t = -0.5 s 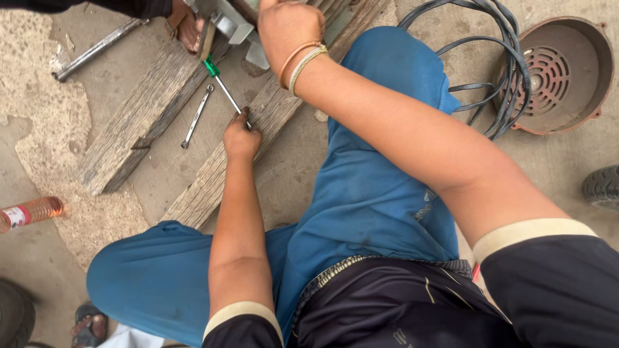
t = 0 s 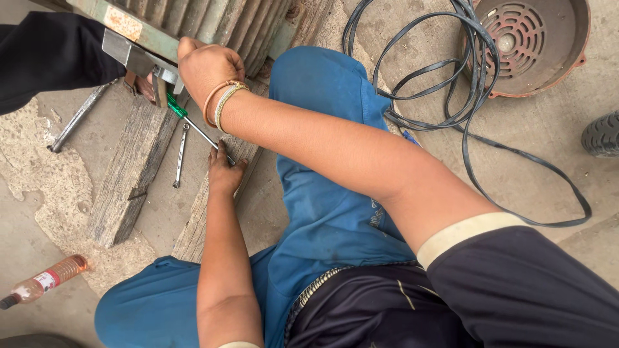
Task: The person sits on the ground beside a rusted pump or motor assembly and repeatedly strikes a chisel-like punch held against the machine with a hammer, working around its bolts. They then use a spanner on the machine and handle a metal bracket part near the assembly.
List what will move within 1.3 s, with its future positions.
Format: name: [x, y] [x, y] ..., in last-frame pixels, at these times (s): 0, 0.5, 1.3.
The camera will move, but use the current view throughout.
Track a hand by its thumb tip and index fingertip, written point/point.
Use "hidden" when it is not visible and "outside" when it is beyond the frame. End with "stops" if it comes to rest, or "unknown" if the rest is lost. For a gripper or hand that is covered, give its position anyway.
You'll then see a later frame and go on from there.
left hand: [247, 161]/[217, 138] [250, 161]/[221, 141] [217, 198]/[202, 184]
right hand: [205, 65]/[208, 52] [206, 72]/[211, 48] [222, 59]/[223, 49]

